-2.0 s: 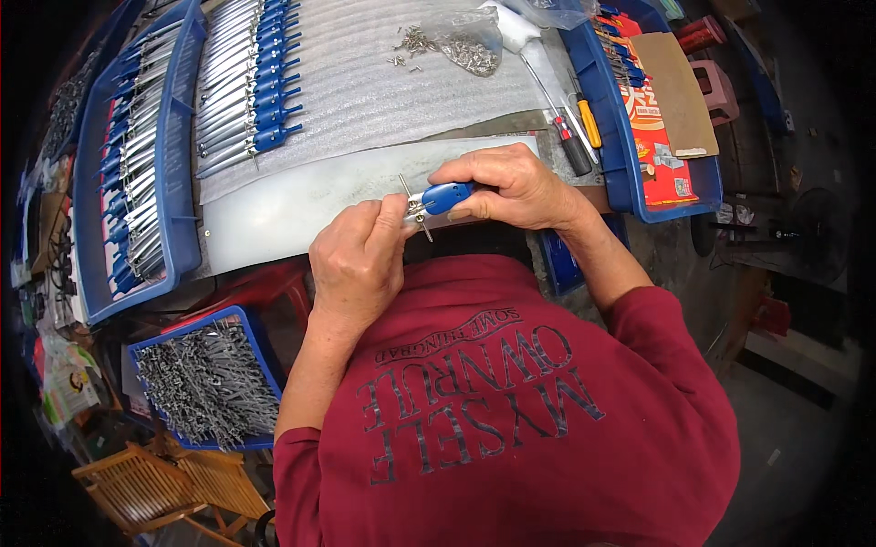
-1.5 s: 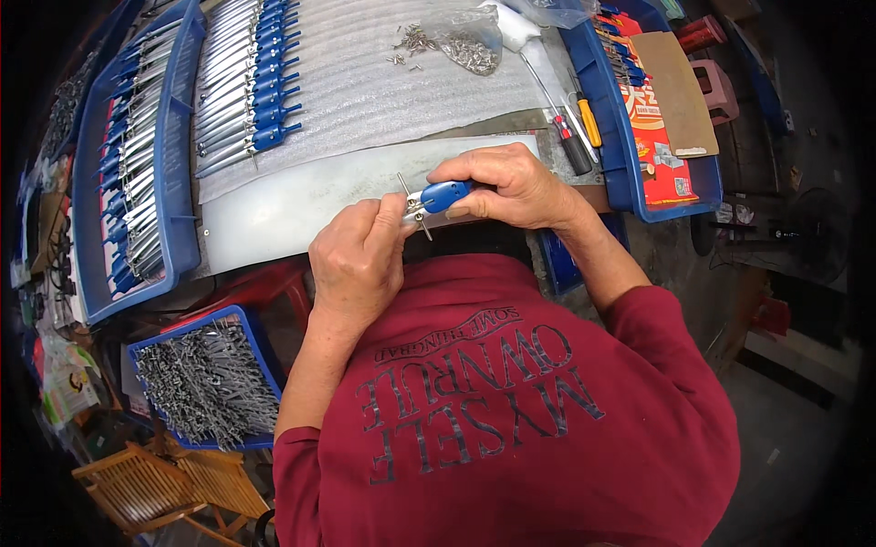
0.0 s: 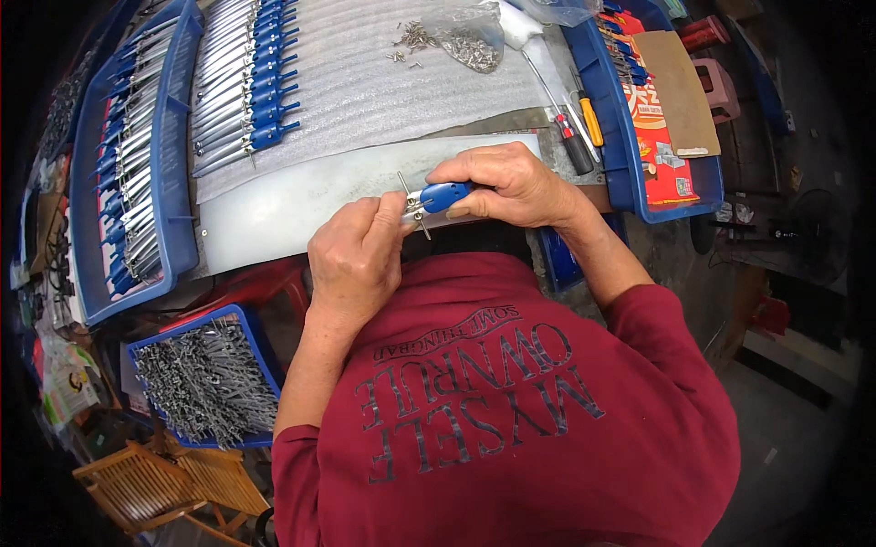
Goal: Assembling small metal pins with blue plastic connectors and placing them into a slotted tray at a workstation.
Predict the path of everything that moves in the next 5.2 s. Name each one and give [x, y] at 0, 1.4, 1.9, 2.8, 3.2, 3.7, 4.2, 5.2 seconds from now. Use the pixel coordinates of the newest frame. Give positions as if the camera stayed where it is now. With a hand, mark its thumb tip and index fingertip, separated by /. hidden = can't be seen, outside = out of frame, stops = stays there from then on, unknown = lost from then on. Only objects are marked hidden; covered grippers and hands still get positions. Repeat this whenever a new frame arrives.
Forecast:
right hand: [452, 215]/[435, 182] [453, 215]/[436, 183] [448, 207]/[436, 181] [449, 214]/[432, 183] [448, 210]/[432, 179] [448, 207]/[434, 179] [446, 211]/[430, 177] [469, 195]/[444, 142]

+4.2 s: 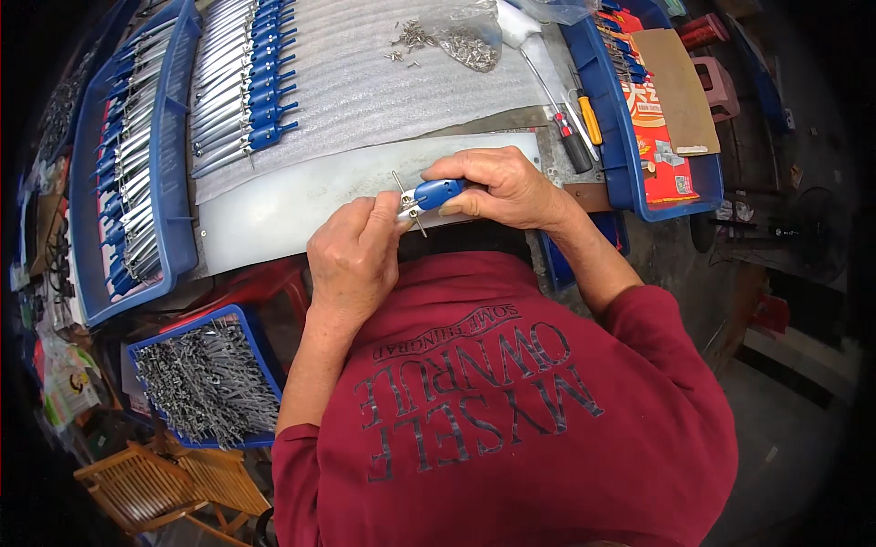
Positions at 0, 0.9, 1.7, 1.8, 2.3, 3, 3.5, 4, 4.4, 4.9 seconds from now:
blue plastic connector cap: [438, 193] [431, 183] [416, 158] stops
metal compass legs with cross pin: [405, 206] [399, 198] [387, 175] stops
small metal screw: hidden hidden hidden hidden [421, 57] [420, 141] [425, 147] stops
left hand: [399, 222]/[394, 195] [397, 214]/[392, 189] [382, 190]/[376, 173] [380, 190]/[376, 172] [383, 192]/[379, 172] [389, 190]/[378, 177] [391, 190]/[377, 179] unknown
right hand: [444, 210]/[429, 176] [467, 194]/[442, 141] [433, 60]/[434, 56] [429, 59]/[427, 59] [428, 58]/[427, 60] [427, 142]/[425, 142] [435, 146]/[432, 143] [438, 149]/[435, 144] [439, 152]/[437, 147] [433, 147]/[442, 140]

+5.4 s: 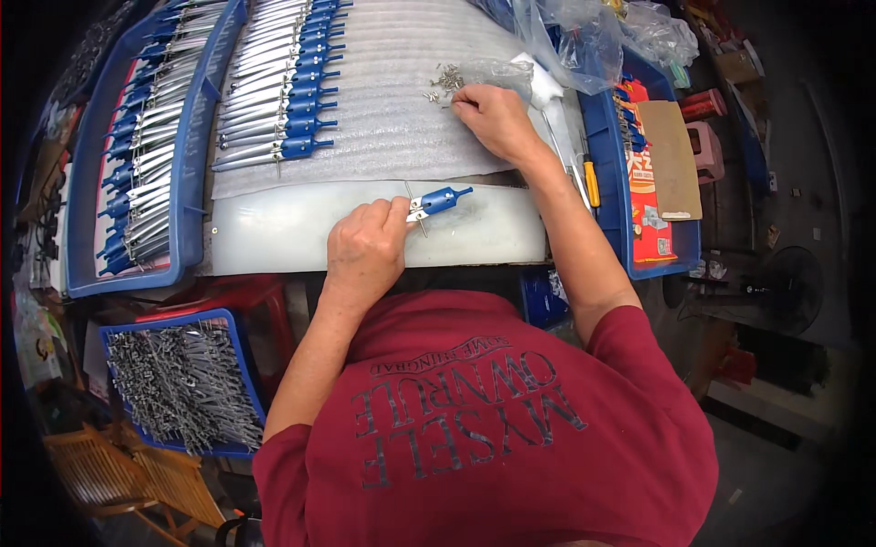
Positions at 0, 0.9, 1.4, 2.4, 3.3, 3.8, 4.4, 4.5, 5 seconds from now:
small metal screw: hidden [451, 105] [459, 192] [449, 199] [448, 198] [443, 196] hidden hidden hidden
right hand: [455, 106]/[458, 102] [455, 107]/[460, 108] [465, 192]/[470, 193] [454, 201]/[459, 197] [454, 199]/[465, 195] [446, 199]/[452, 195] [455, 201]/[456, 208] stops

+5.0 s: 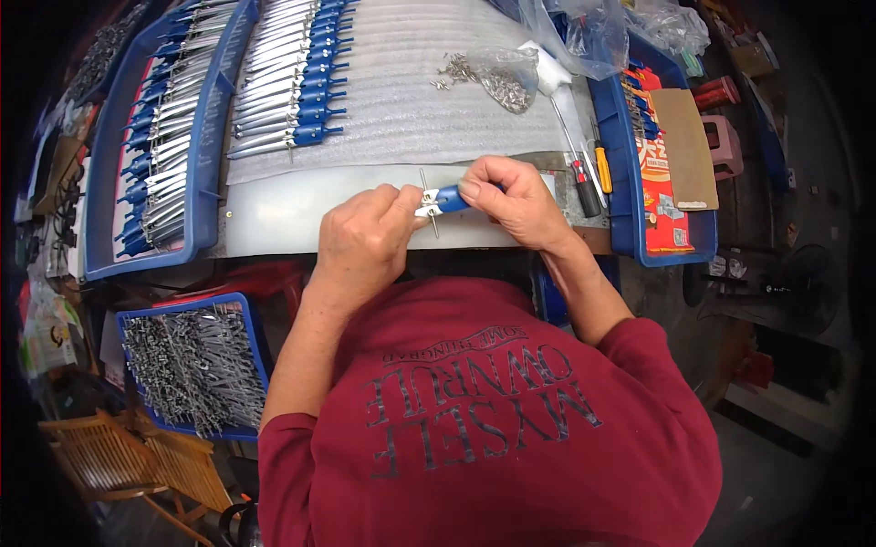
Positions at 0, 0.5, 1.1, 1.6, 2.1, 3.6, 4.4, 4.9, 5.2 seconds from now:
blue plastic connector cap: [453, 198] [458, 204] [460, 205] [455, 212] [454, 216] [454, 213] [447, 216] [436, 209] [329, 154]
metal compass legs with cross pin: [427, 204] [431, 210] [436, 210] [430, 218] [433, 220] [435, 217] [428, 218] [408, 215] [305, 164]
left hand: [411, 219]/[414, 195] [422, 227]/[420, 208] [427, 228]/[423, 208] [422, 233]/[418, 212] [423, 236]/[418, 218] [425, 234]/[418, 218] [418, 237]/[415, 216] [398, 229]/[397, 212] [302, 184]/[295, 165]
right hand: [462, 190]/[466, 199] [468, 196]/[471, 207] [470, 197]/[476, 208] [466, 201]/[474, 214] [464, 206]/[471, 219] [465, 200]/[475, 214] [459, 205]/[464, 216] [458, 202]/[459, 213] [457, 200]/[452, 207]

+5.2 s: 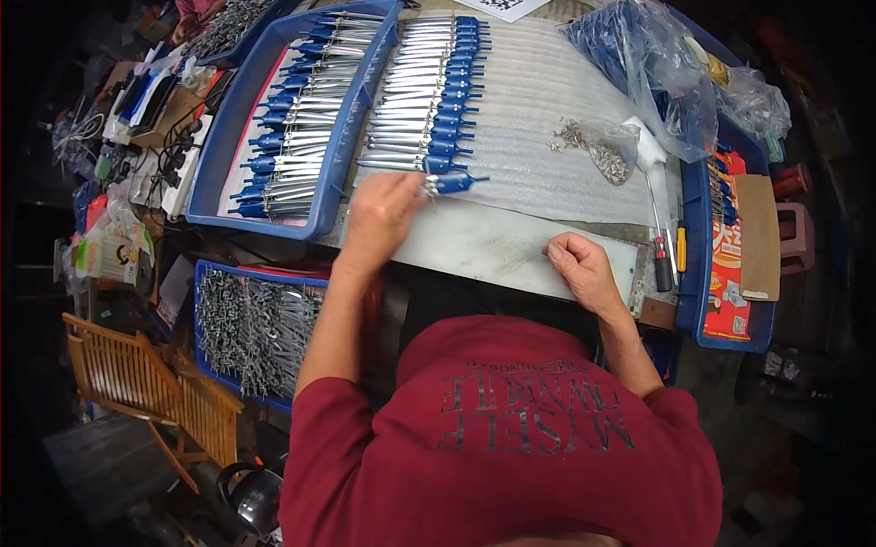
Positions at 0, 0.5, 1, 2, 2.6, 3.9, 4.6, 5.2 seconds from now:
blue plastic connector cap: [454, 183] [432, 168] [434, 178] stops
metal compass legs with cross pin: [427, 186] [410, 166] [410, 173] [394, 179] stops
metal compass legs with cross pin: hidden hidden hidden hidden [250, 308] [300, 298] [502, 272] [509, 284]
left hand: [422, 202]/[421, 184] [402, 180]/[407, 161] [403, 184]/[407, 164] [242, 350]/[240, 351] [257, 314]/[250, 310] [256, 294]/[261, 285] [473, 233]/[485, 225] [495, 260]/[511, 244]

